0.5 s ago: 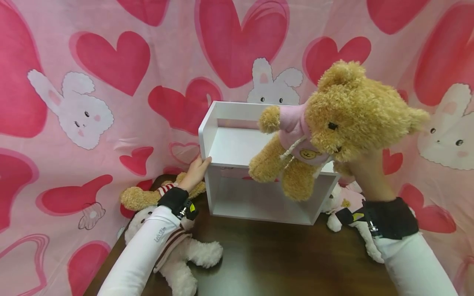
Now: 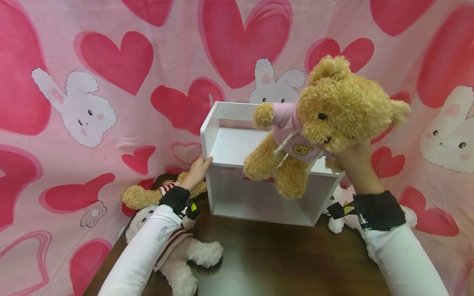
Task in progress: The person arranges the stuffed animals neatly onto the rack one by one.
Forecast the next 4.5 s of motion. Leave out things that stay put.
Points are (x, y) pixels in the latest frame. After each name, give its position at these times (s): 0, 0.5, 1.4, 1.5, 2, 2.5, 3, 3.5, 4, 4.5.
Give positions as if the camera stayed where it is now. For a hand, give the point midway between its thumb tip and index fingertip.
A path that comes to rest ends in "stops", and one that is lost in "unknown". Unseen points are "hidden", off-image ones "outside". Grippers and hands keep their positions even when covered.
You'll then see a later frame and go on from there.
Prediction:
tan teddy bear in pink hoodie: (308, 130) (307, 128) (299, 122) (299, 121) (281, 123) (267, 125) (258, 125) (253, 124) (253, 120) (256, 113)
left hand: (209, 153) (212, 154) (218, 154) stops

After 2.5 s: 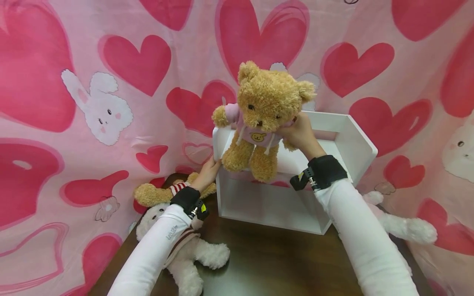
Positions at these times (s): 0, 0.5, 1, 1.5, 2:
tan teddy bear in pink hoodie: (261, 123) (254, 124) (249, 123) (249, 119) (252, 113)
right hand: (275, 119) (268, 119) (264, 113) (267, 107) (270, 104)

